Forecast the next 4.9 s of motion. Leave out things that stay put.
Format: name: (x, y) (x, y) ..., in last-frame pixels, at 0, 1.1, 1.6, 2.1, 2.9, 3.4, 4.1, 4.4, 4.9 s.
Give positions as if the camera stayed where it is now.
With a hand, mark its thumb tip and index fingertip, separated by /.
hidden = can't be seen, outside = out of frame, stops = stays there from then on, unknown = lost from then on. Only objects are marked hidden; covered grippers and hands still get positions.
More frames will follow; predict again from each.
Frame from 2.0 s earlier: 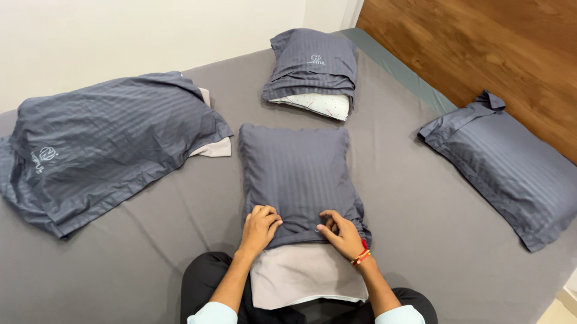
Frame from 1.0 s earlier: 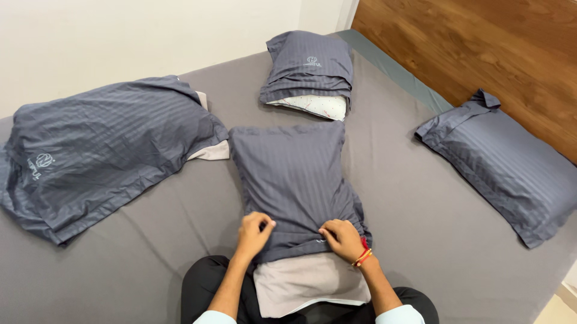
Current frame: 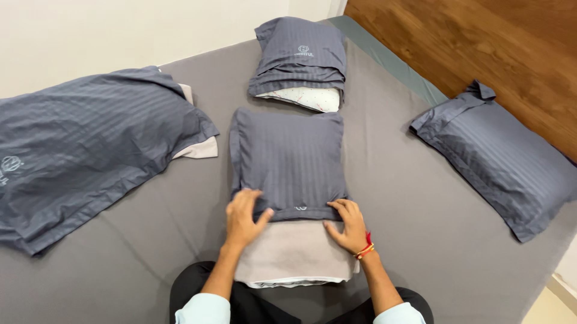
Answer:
left hand: (270, 212)/(257, 193) (313, 254)/(318, 224) (297, 226)/(300, 212) (303, 235)/(306, 220) (249, 234)/(252, 227) (238, 220)/(236, 214) (246, 277)/(248, 269) (268, 256)/(261, 245) (273, 230)/(271, 229)
right hand: (328, 222)/(333, 203) (348, 221)/(348, 212) (341, 262)/(345, 260) (305, 286)/(306, 284) (310, 259)/(311, 257) (285, 228)/(288, 212) (279, 213)/(285, 194) (288, 218)/(290, 216) (290, 213)/(290, 211)

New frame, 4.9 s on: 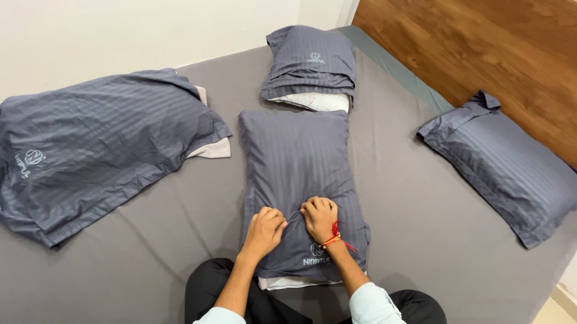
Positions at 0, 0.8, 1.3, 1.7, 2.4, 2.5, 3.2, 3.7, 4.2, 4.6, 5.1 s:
pillow in grey striped pillowcase: (300, 193) (298, 192) (299, 195) (299, 195) (297, 195) (294, 198) (295, 196) (291, 191) (291, 181) (290, 182) (290, 185)
left hand: (286, 224)/(284, 223) (286, 222)/(279, 211) (290, 230)/(288, 229) (289, 232)/(285, 232) (282, 238)/(275, 236) (277, 233)/(269, 232) (264, 242)/(260, 241) (271, 210)/(254, 191) (273, 207)/(259, 190) (285, 264)/(277, 214) (275, 257)/(277, 251)
right hand: (302, 209)/(302, 206) (311, 230)/(314, 226) (329, 219)/(331, 219) (327, 230)/(329, 230) (342, 235)/(343, 232) (343, 231)/(348, 225) (354, 238)/(354, 238) (338, 214)/(345, 197) (309, 244)/(311, 227) (310, 250)/(313, 249) (308, 238)/(312, 238)

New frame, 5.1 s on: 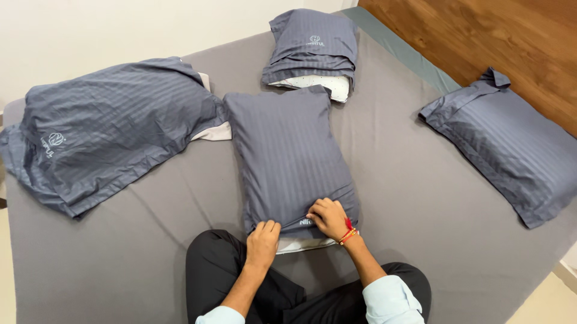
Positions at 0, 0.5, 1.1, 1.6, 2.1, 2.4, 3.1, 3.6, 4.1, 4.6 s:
pillow in grey striped pillowcase: (290, 166) (289, 165) (293, 161) (289, 165) (293, 167) (295, 160) (299, 143) (302, 140) stops
left hand: (275, 234)/(278, 227) (283, 254)/(285, 241) (310, 231)/(309, 231) (310, 215)/(310, 206) (270, 176)/(248, 165) (273, 172)/(265, 156) (248, 171)/(243, 175) (250, 201)/(248, 178) (249, 184)/(250, 173) (256, 195)/(250, 179)
right hand: (307, 216)/(311, 216) (312, 225)/(314, 221) (343, 208)/(349, 206) (338, 223)/(343, 222) (336, 181)/(347, 174) (331, 181)/(338, 164) (344, 205)/(351, 185) (313, 197)/(314, 182) (278, 188)/(271, 174) (274, 198)/(274, 191)

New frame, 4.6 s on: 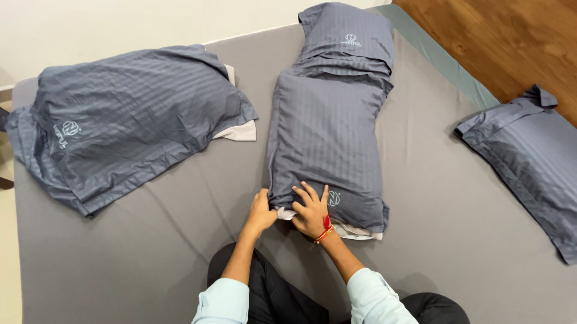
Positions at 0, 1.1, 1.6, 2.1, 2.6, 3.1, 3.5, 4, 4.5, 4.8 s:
left hand: (274, 208)/(269, 190) (262, 208)/(256, 193) (280, 206)/(281, 206) (276, 202)/(280, 198) (296, 218)/(293, 211) (279, 221)/(283, 209) (285, 218)/(285, 220) (295, 222)/(289, 213) (283, 236)/(286, 229) (305, 231)/(296, 218)
right hand: (295, 215)/(296, 208) (288, 204)/(297, 179) (297, 202)/(305, 177) (296, 203)/(301, 181) (308, 190)/(305, 180) (303, 195)/(301, 182) (304, 192)/(301, 178) (298, 210)/(302, 178) (310, 198)/(299, 178) (307, 205)/(298, 181)

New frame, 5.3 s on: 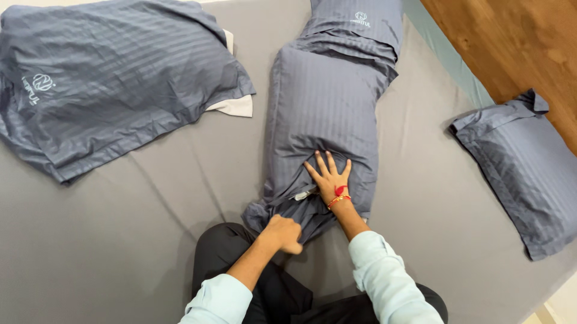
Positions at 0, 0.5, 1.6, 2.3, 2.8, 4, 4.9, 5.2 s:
pillow in grey striped pillowcase: (323, 131) (323, 138) (326, 137) (322, 145) (320, 147) (327, 146) (317, 140) (314, 143)
left hand: (299, 248)/(294, 239) (319, 227)/(322, 224) (312, 206)/(315, 204) (306, 224)/(307, 219) (263, 211)/(263, 212) (289, 205)/(294, 202) (347, 187)/(371, 183) (347, 188)/(369, 178)
right hand: (320, 180)/(305, 161) (337, 205)/(327, 170) (362, 221)/(359, 217) (357, 221)/(350, 222) (354, 222)/(347, 216) (325, 256)/(320, 236) (332, 229)/(335, 230) (338, 238)/(344, 233)

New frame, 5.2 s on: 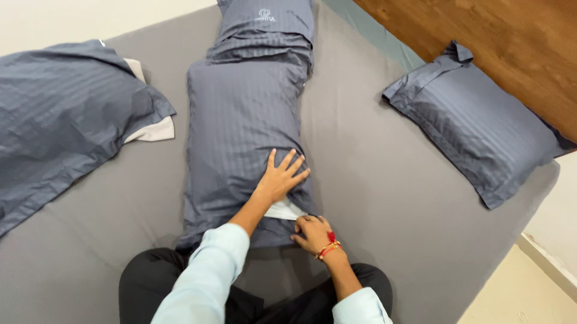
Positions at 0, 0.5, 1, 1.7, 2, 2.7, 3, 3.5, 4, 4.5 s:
left hand: (292, 183)/(309, 168) (303, 198)/(317, 183) (298, 200)/(307, 188) (211, 211)/(218, 208) (217, 209)/(217, 199) (254, 234)/(255, 224) (258, 232)/(259, 228) (259, 222)/(264, 206) (238, 207)/(243, 200) (240, 209)/(239, 210)
right hand: (292, 234)/(298, 228) (306, 227)/(306, 222) (299, 235)/(307, 224) (270, 241)/(269, 228) (285, 216)/(285, 213) (278, 234)/(275, 223) (276, 230)/(275, 227) (287, 219)/(291, 200) (299, 207)/(302, 205) (306, 230)/(315, 220)

